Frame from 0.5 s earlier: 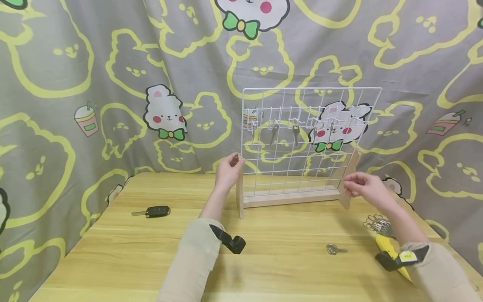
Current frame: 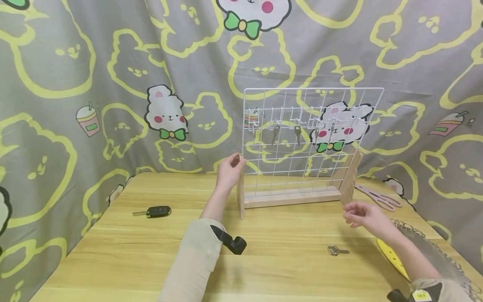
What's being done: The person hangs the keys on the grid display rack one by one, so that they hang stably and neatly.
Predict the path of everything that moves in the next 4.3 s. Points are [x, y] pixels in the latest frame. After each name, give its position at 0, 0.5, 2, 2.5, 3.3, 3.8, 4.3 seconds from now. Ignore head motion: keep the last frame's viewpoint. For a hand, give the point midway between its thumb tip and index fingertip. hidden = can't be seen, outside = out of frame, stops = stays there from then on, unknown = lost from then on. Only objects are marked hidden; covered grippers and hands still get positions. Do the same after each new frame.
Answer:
small silver key on a ring: [337, 250] [337, 250] [325, 241] [333, 228] [356, 196] [363, 172] [367, 150]
right hand: [346, 214] [343, 238] [326, 240] [335, 228] [358, 190] [365, 165] [370, 143]

